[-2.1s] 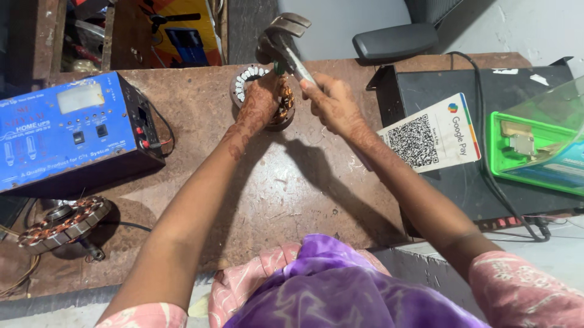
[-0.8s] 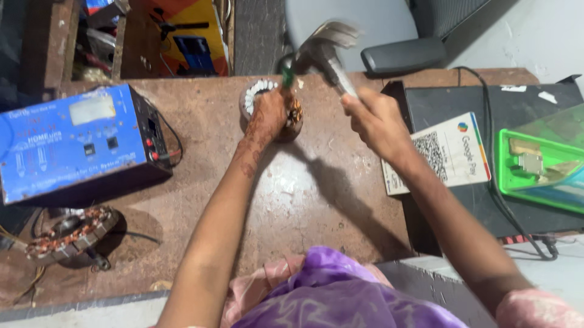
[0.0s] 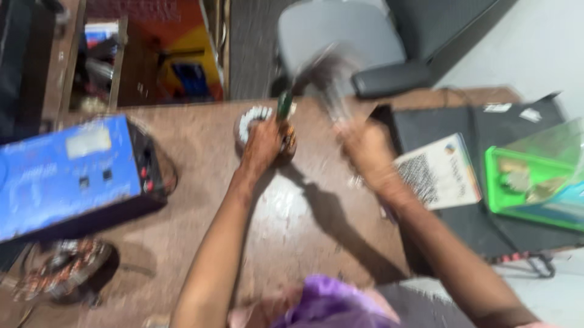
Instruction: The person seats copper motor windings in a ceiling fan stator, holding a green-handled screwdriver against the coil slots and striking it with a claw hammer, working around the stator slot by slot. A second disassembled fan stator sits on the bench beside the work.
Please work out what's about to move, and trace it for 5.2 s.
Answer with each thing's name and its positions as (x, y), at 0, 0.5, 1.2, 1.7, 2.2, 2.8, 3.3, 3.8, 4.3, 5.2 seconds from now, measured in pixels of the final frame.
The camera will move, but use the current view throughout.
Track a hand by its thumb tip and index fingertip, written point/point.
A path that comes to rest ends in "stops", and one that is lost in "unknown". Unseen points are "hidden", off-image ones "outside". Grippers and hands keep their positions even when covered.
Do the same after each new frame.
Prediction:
steel claw hammer: (338, 102) (336, 101) (352, 92) (347, 92) (378, 96) (342, 176) (316, 133) stops
green-handled screwdriver: (283, 113) (285, 117) (282, 115) (285, 117) (278, 111) (297, 66) (235, 120) (217, 121) (242, 114) (253, 119)
small stator with white slot insulation: (260, 128) (261, 129) (260, 129) (262, 129) (261, 129) (255, 128) (251, 121) (247, 122) (267, 130) (279, 133)
left hand: (280, 122)/(283, 118) (282, 125)/(286, 124) (282, 128)/(284, 121) (282, 124)/(283, 123) (277, 121)/(285, 126) (292, 77)/(301, 71) (242, 125)/(230, 123) (241, 123)/(227, 128) (260, 140)/(242, 125) (275, 143)/(254, 131)
right hand: (344, 114)/(346, 129) (342, 118)/(347, 135) (351, 116)/(354, 130) (338, 119)/(343, 134) (370, 115)/(374, 132) (333, 177)/(340, 169) (269, 131)/(273, 107) (250, 128)/(273, 98) (281, 137)/(292, 104) (295, 135)/(304, 105)

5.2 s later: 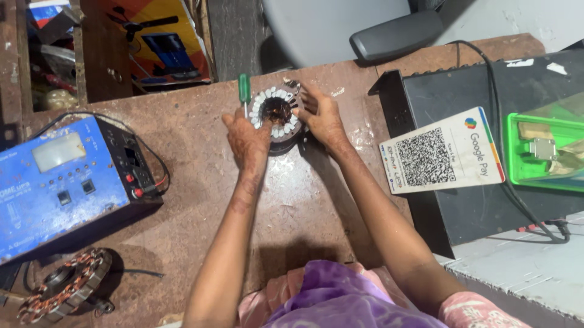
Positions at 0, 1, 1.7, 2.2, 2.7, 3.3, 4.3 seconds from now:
green-handled screwdriver: (245, 98) (227, 104) (237, 109) (243, 118) (241, 98) (239, 106) (241, 112)
left hand: (271, 124)/(247, 112) (251, 118)/(234, 115) (266, 124)/(244, 122) (252, 127)/(245, 131) (250, 101)/(255, 88) (250, 111)/(254, 105) (257, 116)/(255, 109)
right hand: (293, 113)/(300, 77) (288, 112)/(289, 98) (282, 86)/(277, 76) (271, 93)/(263, 84) (269, 88)/(261, 81) stops

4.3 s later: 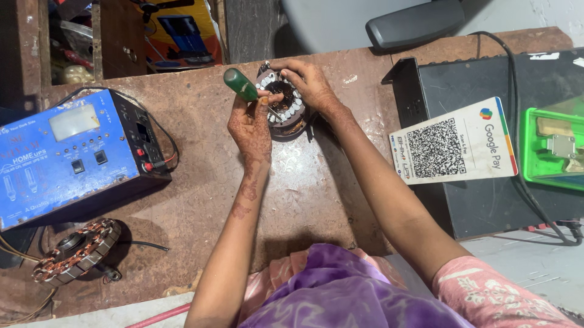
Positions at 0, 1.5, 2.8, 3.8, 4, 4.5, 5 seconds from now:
steel claw hammer: (311, 129) (311, 129) (401, 116) (348, 107) (327, 127) (343, 109) (319, 128)
green-handled screwdriver: (251, 94) (263, 93) (280, 103) (287, 110) (279, 116) (287, 113) (287, 109)
small stator with white slot insulation: (281, 100) (281, 99) (281, 113) stops
left hand: (267, 98)/(265, 92) (275, 98)/(273, 89) (282, 111)/(285, 102) (284, 116)/(288, 104) (275, 109)/(290, 108) (282, 117)/(290, 103) (278, 113)/(285, 104)
right hand: (283, 71)/(275, 65) (281, 71)/(272, 64) (392, 129)/(372, 121) (353, 125)/(342, 98) (337, 140)/(328, 117) (355, 140)/(339, 116) (332, 142)/(325, 122)

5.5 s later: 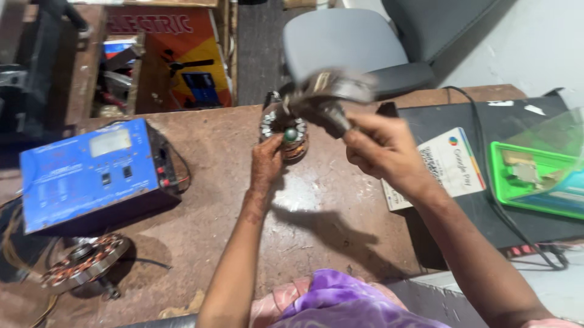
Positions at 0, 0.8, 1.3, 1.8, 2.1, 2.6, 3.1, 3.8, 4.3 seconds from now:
steel claw hammer: (334, 117) (352, 126) (319, 133) (334, 127) (338, 120) (339, 117) (322, 129) (341, 116) (313, 122)
green-handled screwdriver: (289, 137) (285, 131) (286, 130) (287, 130) (287, 125) (286, 123) (287, 123) (288, 123) hidden
left hand: (282, 143)/(292, 130) (286, 137)/(292, 126) (284, 132)/(295, 132) (286, 135)/(292, 127) (285, 135)/(292, 126) (289, 131)/(294, 122) (287, 136)/(291, 127) (292, 128)/(296, 119) (283, 123)/(294, 127)
right hand: (343, 139)/(332, 139) (358, 145)/(343, 139) (331, 147)/(328, 149) (340, 151)/(333, 143) (339, 136)/(328, 128) (343, 139)/(329, 129) (329, 149)/(324, 141) (342, 138)/(330, 116) (316, 129)/(312, 131)

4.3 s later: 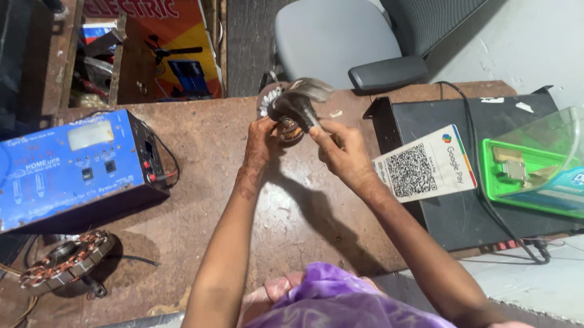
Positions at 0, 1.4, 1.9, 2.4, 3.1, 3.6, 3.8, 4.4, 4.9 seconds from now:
steel claw hammer: (308, 118) (345, 179) stops
green-handled screwdriver: hidden (289, 130) (219, 149) (244, 133) (242, 136) (246, 136) (254, 138) (265, 138) (269, 136)
small stator with white slot insulation: (279, 105) (279, 112) (287, 134) (287, 150) (282, 149) (284, 155) stops
left hand: (276, 117)/(287, 121) (283, 135)/(290, 123) (235, 152)/(235, 146) (258, 141)/(259, 133) (256, 143)/(257, 136) (261, 141)/(263, 134) (265, 142)/(266, 134) (280, 145)/(276, 137) (284, 143)/(281, 136)
right hand: (312, 126)/(307, 127) (288, 116)/(294, 88) (298, 133)/(305, 120) (290, 141)/(311, 130) (279, 139)/(281, 122) (279, 142)/(271, 130) (275, 143)/(269, 127) (269, 142)/(268, 127) (277, 145)/(269, 126)

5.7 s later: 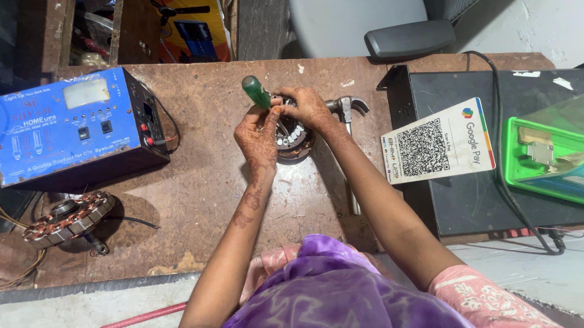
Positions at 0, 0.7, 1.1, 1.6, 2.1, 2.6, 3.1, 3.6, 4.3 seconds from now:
steel claw hammer: (350, 153) (350, 153) (350, 153) (350, 153) (350, 153) (350, 153) (351, 150) (362, 139) (359, 121)
green-handled screwdriver: (266, 104) (270, 108) (272, 111) (276, 110) (286, 121) (287, 118) (292, 116) (296, 113) (291, 103)
left hand: (280, 110)/(276, 100) (286, 115)/(280, 103) (288, 117)/(283, 107) (291, 116)/(288, 106) (298, 124)/(297, 117) (298, 125)/(295, 115) (304, 123)/(299, 113) (305, 121)/(301, 111) (306, 114)/(304, 107)
right hand: (273, 113)/(274, 93) (275, 116)/(272, 92) (273, 113)/(274, 94) (273, 115)/(273, 94) (274, 114)/(274, 93) (276, 112)/(275, 91) (335, 131)/(353, 117) (347, 102)/(344, 105) (350, 112)/(354, 70)

